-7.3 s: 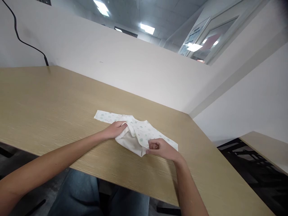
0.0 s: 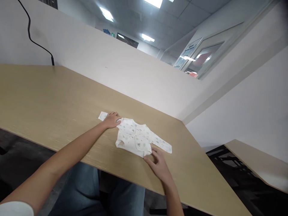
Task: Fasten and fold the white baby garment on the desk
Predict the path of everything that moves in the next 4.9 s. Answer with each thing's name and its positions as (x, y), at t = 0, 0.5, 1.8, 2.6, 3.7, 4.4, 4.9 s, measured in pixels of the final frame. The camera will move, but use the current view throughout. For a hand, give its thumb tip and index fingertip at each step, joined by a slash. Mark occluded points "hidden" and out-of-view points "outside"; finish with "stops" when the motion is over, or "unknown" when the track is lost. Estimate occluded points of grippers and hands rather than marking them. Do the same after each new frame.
right hand: (145, 157)/(146, 151) (143, 147)/(143, 148) (145, 147)/(142, 147) (136, 147)/(136, 148) (135, 127)/(134, 128) (140, 124)/(140, 123) (118, 146)/(117, 143)

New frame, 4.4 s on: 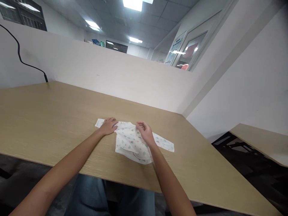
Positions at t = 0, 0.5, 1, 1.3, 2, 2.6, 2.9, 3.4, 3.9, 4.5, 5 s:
right hand: (137, 125)/(137, 124) (117, 151)/(117, 149) (120, 149)/(119, 155) (115, 153)/(114, 150) (121, 147)/(117, 150) (133, 148)/(132, 147) (132, 156)/(131, 155) (140, 145)/(139, 141) (157, 133)/(157, 132) (158, 133)/(156, 131) (139, 151)/(140, 151)

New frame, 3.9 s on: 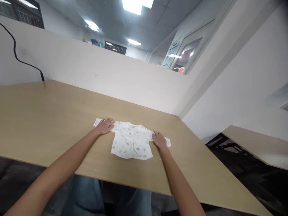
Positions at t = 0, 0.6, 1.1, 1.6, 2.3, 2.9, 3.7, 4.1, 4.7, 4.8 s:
left hand: (114, 126)/(115, 123) (113, 126)/(113, 122) (116, 126)/(116, 123) (117, 125)/(116, 121) (129, 139)/(129, 133) (130, 140)/(130, 132) (130, 143)/(130, 135) (127, 139)/(131, 134) (131, 142)/(131, 134) (130, 141)/(131, 134)
right hand: (154, 134)/(154, 133) (154, 134)/(153, 132) (136, 152)/(137, 152) (138, 148)/(138, 149) (132, 152)/(131, 156) (138, 135)/(135, 133) (135, 129)/(133, 124) (137, 136)/(134, 135) (131, 143)/(131, 134) (131, 141)/(131, 134)

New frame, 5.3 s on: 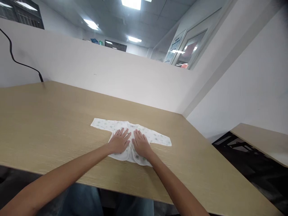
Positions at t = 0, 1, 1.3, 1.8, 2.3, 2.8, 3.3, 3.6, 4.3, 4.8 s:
left hand: (129, 141)/(131, 134) (114, 126)/(113, 122) (106, 125)/(106, 120) (107, 128)/(109, 123) (118, 129)/(117, 121) (128, 142)/(129, 132) (110, 127)/(106, 120) (117, 131)/(117, 124) (119, 128)/(119, 121) (127, 144)/(128, 135)
right hand: (133, 139)/(134, 132) (152, 134)/(154, 130) (156, 137)/(158, 132) (152, 136)/(154, 131) (147, 133)/(148, 126) (134, 140)/(135, 131) (150, 135)/(154, 131) (144, 137)/(145, 130) (144, 133)/(145, 127) (134, 141)/(135, 133)

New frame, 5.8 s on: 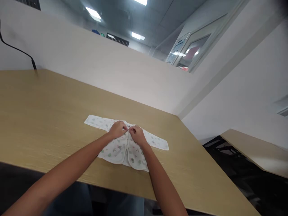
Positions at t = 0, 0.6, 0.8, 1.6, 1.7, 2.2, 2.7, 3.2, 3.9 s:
left hand: (127, 129)/(127, 130) (126, 130)/(127, 131) (126, 130)/(127, 131) (127, 130)/(127, 132) (127, 131)/(127, 132) (126, 131)/(126, 132) (127, 130)/(125, 131) (128, 134)/(127, 135) (128, 137)/(127, 138)
right hand: (131, 130)/(129, 131) (130, 132)/(130, 132) (130, 132)/(130, 133) (129, 131)/(130, 132) (129, 131)/(130, 132) (130, 132)/(130, 133) (131, 130)/(131, 131) (132, 135)/(130, 135) (131, 138)/(130, 139)

